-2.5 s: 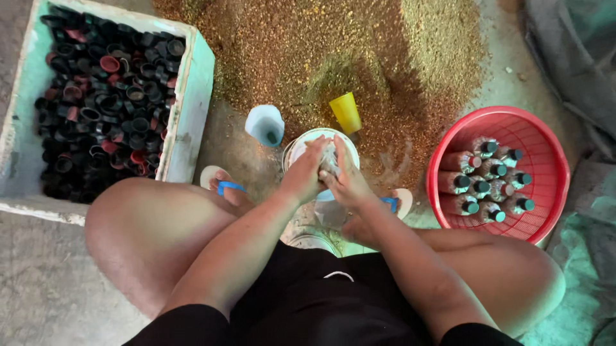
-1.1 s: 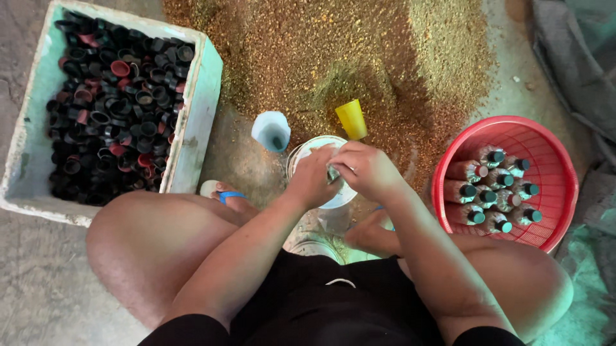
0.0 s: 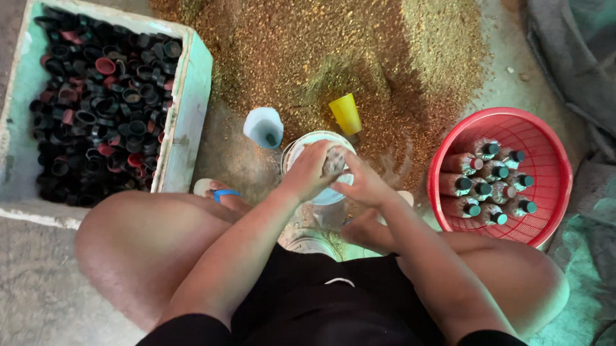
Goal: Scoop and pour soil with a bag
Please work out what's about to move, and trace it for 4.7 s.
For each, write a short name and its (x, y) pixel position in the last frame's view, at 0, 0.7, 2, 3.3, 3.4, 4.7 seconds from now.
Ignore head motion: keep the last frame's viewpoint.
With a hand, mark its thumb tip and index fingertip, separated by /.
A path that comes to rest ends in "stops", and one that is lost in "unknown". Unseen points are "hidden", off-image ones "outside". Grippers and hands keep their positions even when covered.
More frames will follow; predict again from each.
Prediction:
soil-filled plastic bag: (333, 163) (331, 162) (338, 150) (317, 178) (323, 173) (64, 132)
left hand: (347, 174)/(340, 145) (327, 138)/(327, 149) (354, 159)/(341, 130) (330, 183)/(330, 165) (338, 190)/(330, 164) (62, 133)/(64, 109)
right hand: (331, 185)/(334, 150) (330, 140)/(330, 147) (331, 163)/(334, 131) (322, 154)/(321, 158) (325, 155)/(329, 145) (51, 137)/(23, 128)

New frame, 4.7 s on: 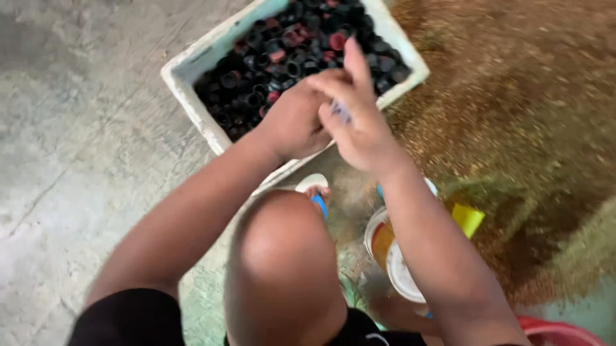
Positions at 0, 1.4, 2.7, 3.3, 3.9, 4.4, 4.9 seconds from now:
soil-filled plastic bag: (339, 112) (281, 125) (455, 281) (454, 289) (453, 290) (467, 290) (460, 293)
black plastic neck ring: hidden hidden (465, 296) (486, 298) (493, 302) (484, 299) (483, 299)
left hand: (346, 118)/(360, 99) (283, 124)/(287, 115) (455, 281)/(469, 276) (457, 287)/(466, 282) (455, 285)/(467, 281) (475, 290)/(472, 285) (466, 288)/(469, 280)
right hand: (323, 106)/(310, 82) (303, 139)/(306, 141) (472, 298)/(478, 282) (480, 303)/(489, 285) (486, 302)/(496, 291) (475, 302)/(483, 290) (475, 296)/(490, 291)

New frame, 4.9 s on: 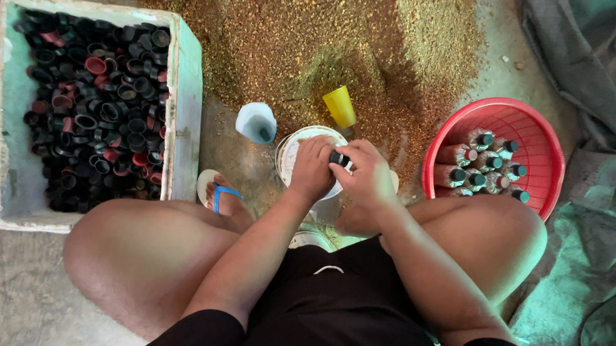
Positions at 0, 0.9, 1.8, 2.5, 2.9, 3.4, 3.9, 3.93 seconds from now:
black plastic neck ring: (339, 159) (331, 158) (327, 166) stops
left hand: (335, 158)/(334, 150) (341, 168)/(330, 139) (337, 173)/(338, 145) (339, 174)/(332, 152) (337, 174)/(330, 156) (339, 175)/(334, 149) (333, 177)/(325, 157) (333, 177)/(325, 156)
right hand: (333, 161)/(338, 149) (322, 166)/(332, 149) (326, 166)/(326, 158) (322, 144)/(338, 152) (320, 141)/(337, 152) (325, 149)/(330, 149) (322, 174)/(328, 154) (323, 174)/(329, 154)

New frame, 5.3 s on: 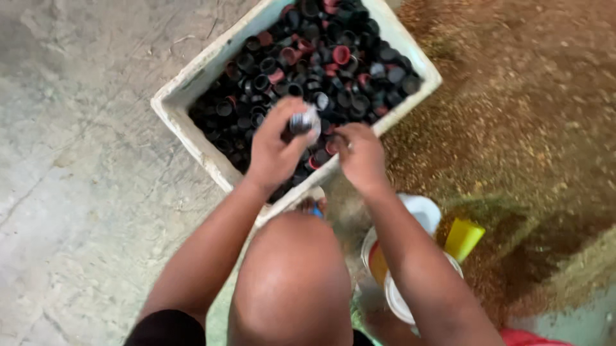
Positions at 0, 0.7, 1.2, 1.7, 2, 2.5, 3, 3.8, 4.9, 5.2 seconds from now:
soil-filled plastic bag: (304, 125) (335, 126) outside (467, 340) (460, 337) (459, 339) (451, 335) (460, 340) (456, 326) (465, 332)
black plastic neck ring: (299, 124) (330, 122) (489, 332) (450, 317) hidden hidden hidden hidden hidden hidden
black plastic cap: hidden (365, 129) (485, 320) (471, 337) outside (449, 327) (447, 322) (436, 323) (426, 328) (436, 324)
left hand: (313, 132)/(305, 109) (349, 133)/(344, 108) outside/(514, 334) (452, 327)/(465, 313) (443, 322)/(465, 316) (439, 325)/(460, 319) (423, 314)/(446, 302) (433, 324)/(424, 306) (428, 330)/(431, 320) (441, 328)/(443, 314)
right hand: (337, 136)/(334, 130) (357, 133)/(359, 122) (476, 315)/(478, 300) (465, 338)/(483, 333) outside/(484, 340) (439, 329)/(453, 320) (437, 328)/(442, 318) (447, 336)/(448, 326) (423, 335)/(428, 324) (438, 333)/(444, 323)

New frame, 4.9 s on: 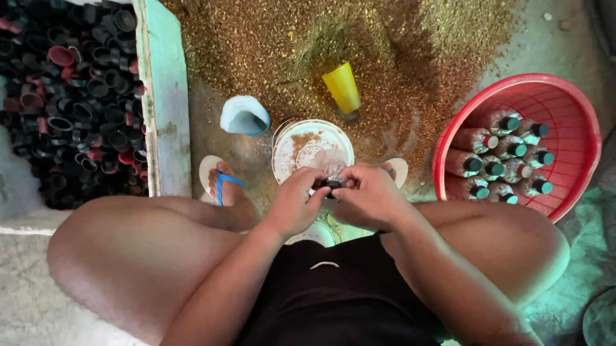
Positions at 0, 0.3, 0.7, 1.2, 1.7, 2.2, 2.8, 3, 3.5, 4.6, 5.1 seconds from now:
soil-filled plastic bag: (330, 169) (334, 166) (332, 168) (335, 162) (359, 153) (575, 153) (470, 146) (480, 142) (470, 144) stops
black plastic cap: (332, 187) (334, 179) (333, 180) (334, 169) (355, 159) (600, 157) (477, 143) (488, 144) hidden (476, 146) (476, 146)
empty clear plastic bag: hidden hidden hidden hidden hidden hidden hidden hidden hidden (338, 138) (345, 215)
left hand: (328, 189)/(326, 179) (336, 178)/(332, 166) (329, 183)/(326, 173) (337, 184)/(333, 152) (357, 180)/(358, 131) (538, 160)/(577, 120) (484, 145)/(493, 138) (478, 145)/(477, 131) (253, 106)/(247, 92) (298, 171)/(295, 182) (358, 198)/(325, 217)
right hand: (336, 194)/(339, 182) (339, 184)/(347, 169) (333, 186)/(337, 171) (343, 165)/(348, 151) (363, 179)/(371, 124) (545, 177)/(596, 131) (461, 157)/(475, 140) (469, 153)/(486, 138) (309, 126)/(309, 111) (384, 121)/(407, 103) (337, 229)/(344, 202)

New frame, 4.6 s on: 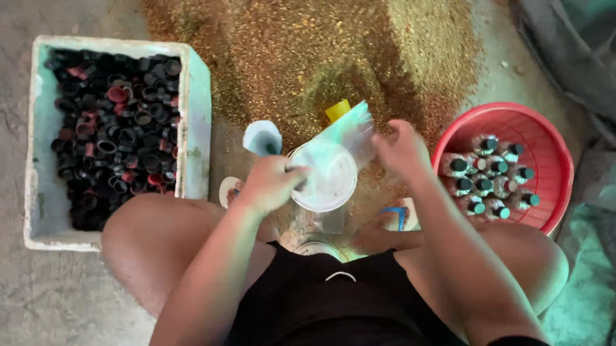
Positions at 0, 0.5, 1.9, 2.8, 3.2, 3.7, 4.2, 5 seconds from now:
empty clear plastic bag: (339, 144) (348, 211) (357, 193) (336, 116) (319, 88) (313, 91) (322, 93) hidden
yellow plastic cup: (339, 111) (339, 111) (339, 111) (338, 118) (322, 104) (339, 86) (344, 89) (342, 84)
left hand: (308, 171)/(305, 184) (359, 190)/(332, 213) (338, 188)/(330, 197) (310, 118)/(310, 127) (301, 96)/(299, 100) (296, 99)/(298, 106) (309, 94)/(314, 104) (330, 95)/(333, 102)
right hand: (375, 136)/(393, 124) (342, 223)/(347, 204) (360, 191)/(367, 186) (330, 127)/(346, 112) (315, 110)/(327, 102) (324, 94)/(352, 70) (349, 107)/(340, 63) (348, 78)/(340, 72)

